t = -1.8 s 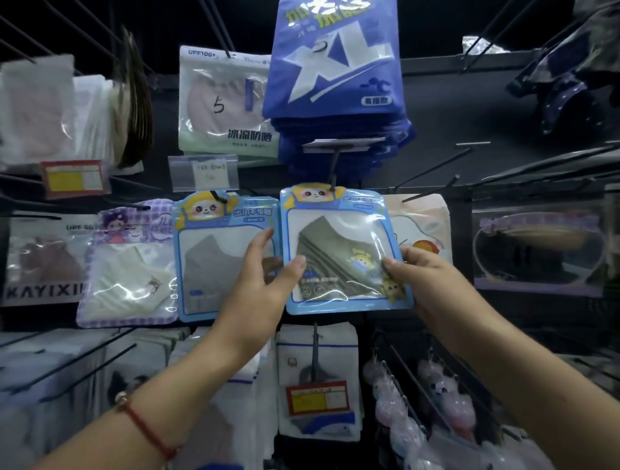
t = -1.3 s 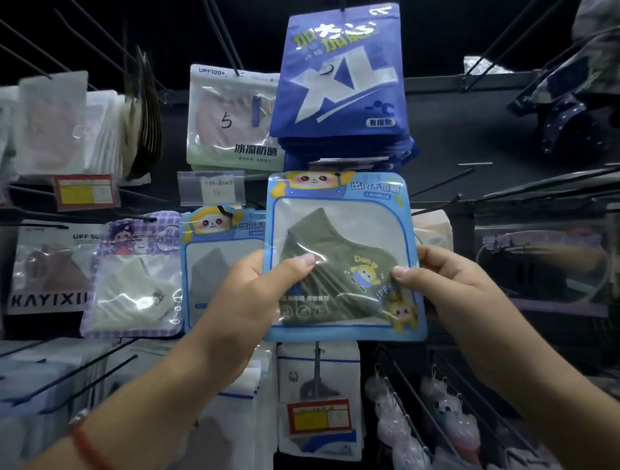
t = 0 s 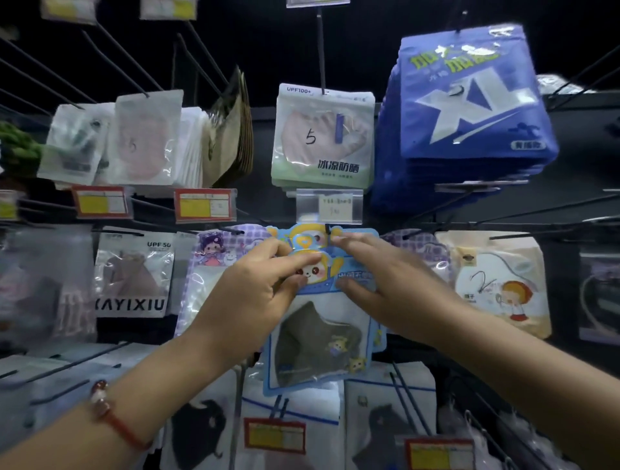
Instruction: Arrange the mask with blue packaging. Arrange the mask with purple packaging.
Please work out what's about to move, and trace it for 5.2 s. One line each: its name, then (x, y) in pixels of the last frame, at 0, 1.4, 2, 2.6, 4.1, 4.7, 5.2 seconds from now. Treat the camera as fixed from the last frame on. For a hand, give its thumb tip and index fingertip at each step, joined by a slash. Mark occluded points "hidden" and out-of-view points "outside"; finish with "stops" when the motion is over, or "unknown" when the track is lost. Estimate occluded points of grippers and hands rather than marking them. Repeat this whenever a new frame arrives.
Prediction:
blue pack with olive mask: (320, 325) (331, 291) (325, 276) stops
purple packs with cream mask in front: (211, 271) (211, 271) (211, 271) (226, 287) (205, 295) (281, 365) (442, 401)
left hand: (305, 275)/(320, 249) (303, 261)/(307, 232) (206, 385)/(204, 337) (193, 323)/(189, 287) (152, 327)/(145, 325) (227, 300)/(247, 304) (412, 333)/(415, 326)
right hand: (335, 276)/(328, 232) (333, 280)/(338, 218) (229, 394)/(251, 330) (248, 320)/(267, 292) (255, 314)/(233, 311) (352, 384)/(320, 371) (464, 309)/(471, 254)

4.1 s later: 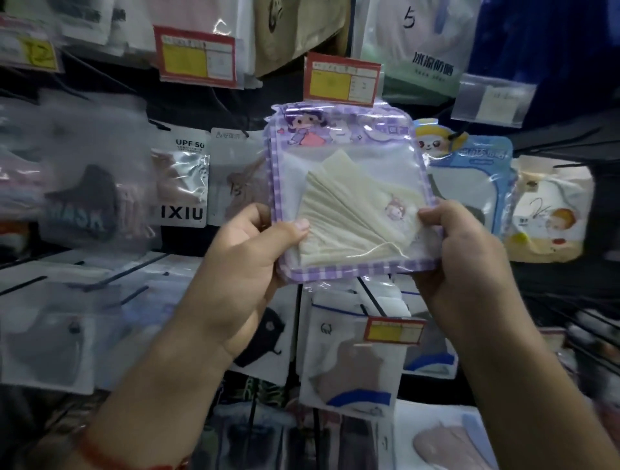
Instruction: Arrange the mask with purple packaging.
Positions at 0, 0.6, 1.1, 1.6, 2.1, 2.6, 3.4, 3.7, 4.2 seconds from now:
purple packs with cream mask in front: (354, 194) (438, 268) (610, 300) outside outside (594, 242) (618, 227) (611, 234) (558, 209)
left hand: (307, 224)/(303, 220) (398, 198)/(397, 207) (594, 239)/(590, 233) outside (616, 143)/outside (561, 141)/(557, 137) outside (604, 174)/(615, 142) (570, 139)/(594, 114)
right hand: (413, 216)/(403, 210) (496, 286)/(474, 274) outside outside outside outside outside outside (599, 170)/outside

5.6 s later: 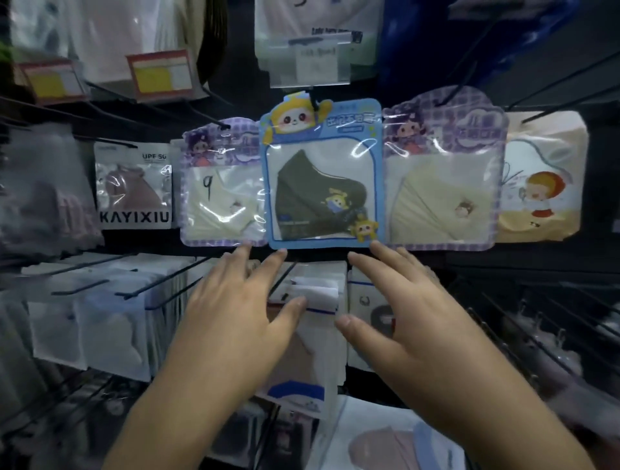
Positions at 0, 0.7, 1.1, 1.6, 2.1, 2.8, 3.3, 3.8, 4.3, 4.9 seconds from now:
purple mask packs marked 9: (225, 184) (225, 184) (217, 184) (224, 187) (215, 188) (182, 182) (214, 245) (256, 276) (340, 266) (498, 245)
left hand: (305, 284)/(281, 230) (176, 246)/(175, 203) (190, 219)/(176, 177) (180, 209)/(180, 194) (163, 223)/(172, 201) (75, 205)/(139, 185) (130, 176)/(155, 180) (196, 200)/(204, 194) (261, 153)/(271, 182) (429, 99)/(452, 59)
right hand: (330, 304)/(345, 227) (194, 246)/(215, 197) (228, 223)/(245, 205) (230, 213)/(237, 203) (215, 207)/(220, 199) (171, 174)/(188, 160) (202, 230)/(215, 211) (198, 197)/(224, 142) (336, 188)/(354, 162) (509, 162)/(513, 156)

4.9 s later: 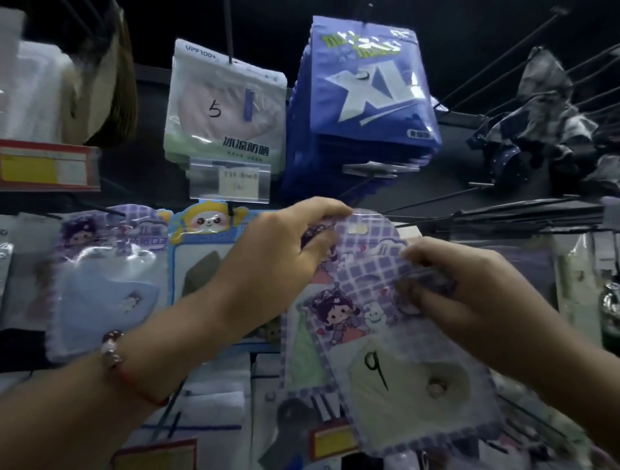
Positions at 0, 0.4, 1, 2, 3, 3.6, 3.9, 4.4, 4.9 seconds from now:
purple mask packs marked 9: (392, 344) (392, 319) (390, 315) (353, 287) (335, 269) stops
purple packs with light blue mask in front: (107, 286) (107, 286) (107, 286) (107, 286) (107, 286) (107, 286) (100, 281) (90, 288) (90, 281)
left hand: (336, 230)/(350, 203) (342, 200)/(354, 181) (330, 217)/(329, 210) (346, 212)/(359, 193) (196, 321)/(173, 289) (60, 315)/(63, 269) (61, 305)/(74, 271) (34, 288)/(22, 257) (57, 292)/(43, 264)
right hand: (397, 288)/(399, 283) (385, 255)/(389, 244) (379, 241)/(385, 243) (365, 244)/(371, 194) (227, 323)/(223, 269) (97, 315)/(114, 280) (129, 309)/(155, 281) (130, 300)/(157, 261) (103, 301)/(145, 286)

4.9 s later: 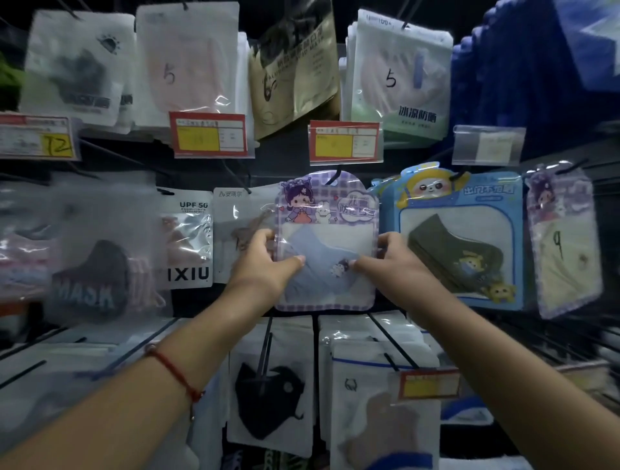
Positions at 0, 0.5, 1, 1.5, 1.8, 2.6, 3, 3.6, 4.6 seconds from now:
purple packs with light blue mask in front: (325, 242) (323, 240) (360, 258) (422, 321) (487, 331) outside outside outside (584, 234)
left hand: (302, 251)/(280, 229) (293, 241)/(277, 226) (318, 256)/(309, 204) (357, 226)/(355, 211) (456, 231)/(446, 211) outside (611, 161)/(603, 151) (591, 164)/(576, 157) (593, 178)/(600, 160)
right hand: (345, 259)/(365, 247) (343, 252)/(367, 240) (384, 205)/(379, 192) (425, 254)/(412, 221) (493, 255)/(492, 243) outside outside outside outside

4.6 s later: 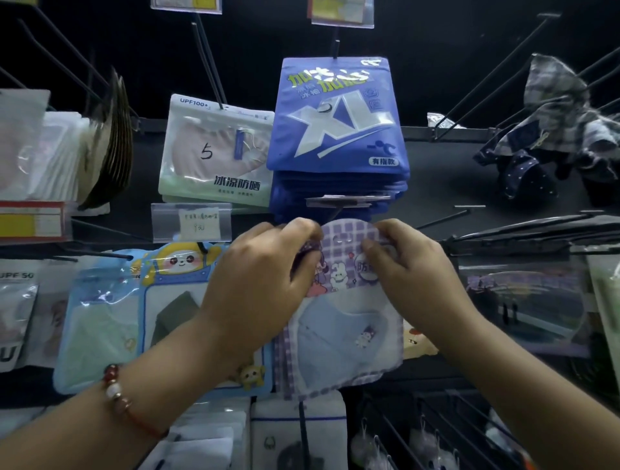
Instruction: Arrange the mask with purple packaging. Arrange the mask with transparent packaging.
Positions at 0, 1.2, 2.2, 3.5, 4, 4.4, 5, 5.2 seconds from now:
left hand: (314, 253)/(315, 234) (196, 379)/(194, 340) outside outside outside outside outside outside
right hand: (367, 236)/(364, 236) (220, 368)/(239, 298) outside/(7, 417) outside outside outside outside outside

